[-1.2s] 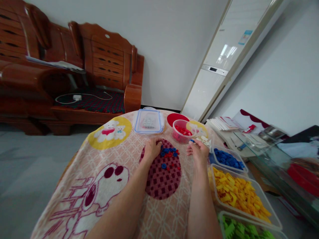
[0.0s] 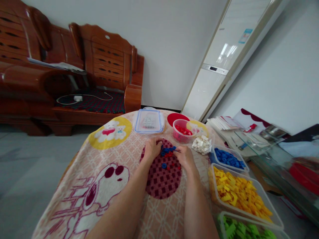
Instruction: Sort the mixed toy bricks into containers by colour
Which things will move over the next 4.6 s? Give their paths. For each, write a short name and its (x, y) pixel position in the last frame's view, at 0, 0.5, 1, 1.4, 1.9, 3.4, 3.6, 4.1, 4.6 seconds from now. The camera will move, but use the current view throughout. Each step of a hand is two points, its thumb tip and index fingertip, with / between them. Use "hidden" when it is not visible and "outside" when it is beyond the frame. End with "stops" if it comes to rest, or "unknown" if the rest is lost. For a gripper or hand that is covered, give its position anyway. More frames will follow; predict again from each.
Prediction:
blue toy brick: (175, 153) (210, 141) hidden hidden hidden hidden hidden hidden hidden
blue toy brick: (174, 148) (174, 148) (174, 148) (174, 149) (188, 140) hidden hidden hidden hidden
blue toy brick: (167, 150) (167, 150) (167, 150) (167, 150) (167, 150) (184, 138) (206, 141) hidden hidden
right hand: (175, 152)/(173, 153) (209, 142)/(209, 141) (197, 140)/(195, 138) (176, 150)/(171, 146) (189, 141)/(188, 137) (183, 139)/(183, 136) (203, 141)/(204, 140) (221, 151)/(236, 153) (186, 139)/(184, 138)

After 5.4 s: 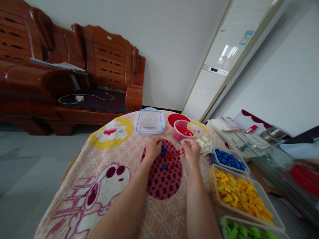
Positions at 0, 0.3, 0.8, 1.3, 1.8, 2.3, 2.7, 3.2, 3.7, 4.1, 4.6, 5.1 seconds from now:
blue toy brick: (205, 149) (222, 148) hidden hidden hidden hidden hidden hidden hidden hidden hidden hidden
blue toy brick: (165, 151) (165, 151) (165, 151) (165, 150) (169, 145) (217, 147) hidden hidden hidden hidden hidden hidden
blue toy brick: (163, 154) (163, 154) (163, 154) (163, 154) (163, 154) (163, 154) (163, 154) (164, 154) (179, 141) hidden hidden hidden
left hand: (160, 142)/(164, 140) (160, 143)/(164, 141) (159, 142)/(164, 140) (160, 142)/(164, 140) (160, 142)/(164, 140) (160, 142)/(164, 140) (159, 142)/(164, 141) (159, 142)/(164, 141) (159, 142)/(164, 141) (159, 142)/(164, 141) (160, 143)/(163, 141) (163, 148)/(168, 146)
right hand: (182, 141)/(182, 142) (218, 147)/(224, 146) (185, 140)/(182, 140) (167, 152)/(162, 147) (170, 147)/(168, 147) (215, 147)/(219, 147) (199, 142)/(198, 139) (164, 154)/(162, 155) (180, 142)/(179, 142) (222, 151)/(232, 150) (181, 143)/(178, 142) (167, 152)/(165, 148)

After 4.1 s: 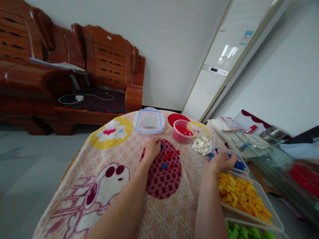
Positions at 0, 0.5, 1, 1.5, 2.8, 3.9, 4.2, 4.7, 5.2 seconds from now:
blue toy brick: (162, 146) (162, 146) (166, 150) (168, 150) hidden hidden hidden hidden hidden
left hand: (159, 142)/(164, 140) (160, 143)/(163, 141) (163, 148)/(168, 146) stops
right hand: (221, 151)/(231, 150) (180, 143)/(178, 142) (166, 152)/(164, 148) (165, 153)/(164, 150) (163, 167)/(164, 166) (218, 147)/(223, 143) (187, 144)/(184, 145) (180, 149)/(179, 148) (186, 140)/(187, 135)

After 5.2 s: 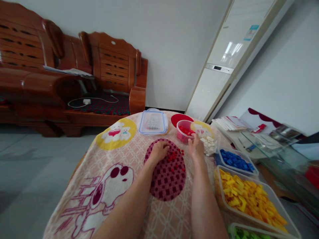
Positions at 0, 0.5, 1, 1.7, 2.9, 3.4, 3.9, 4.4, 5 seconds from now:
red toy brick: (182, 152) (182, 152) (183, 152) (192, 136) hidden hidden hidden hidden hidden
right hand: (190, 140)/(190, 135) (190, 140)/(187, 139) (182, 153)/(183, 155) (193, 137)/(194, 135) (182, 151)/(180, 153) (195, 139)/(196, 137) (184, 142)/(182, 144) (178, 151)/(176, 149) (180, 151)/(179, 151)

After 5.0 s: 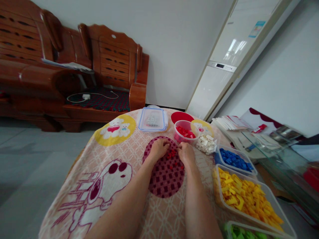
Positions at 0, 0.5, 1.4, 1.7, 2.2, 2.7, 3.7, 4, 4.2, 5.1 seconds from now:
red toy brick: hidden (172, 152) (171, 151) (172, 151) (174, 147) (190, 134) hidden hidden hidden hidden
red toy brick: hidden hidden hidden hidden hidden (172, 155) (173, 152) (172, 153) (175, 152) (181, 139)
right hand: (179, 149)/(178, 149) (182, 139)/(182, 140) (171, 149)/(171, 149) (172, 151)/(172, 152) (174, 146)/(173, 148) (189, 136)/(189, 135) (172, 151)/(172, 152) (173, 153)/(172, 154) (174, 152)/(173, 153) (181, 139)/(180, 142)

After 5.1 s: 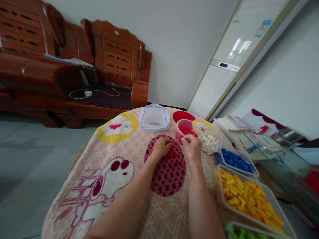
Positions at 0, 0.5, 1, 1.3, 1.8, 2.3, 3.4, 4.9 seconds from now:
right hand: (183, 139)/(182, 141) (184, 139)/(182, 141) (188, 136)/(186, 137) (189, 136)/(188, 136) (183, 139)/(182, 140) (173, 153)/(173, 153) (187, 137)/(188, 137) (172, 155)/(173, 155)

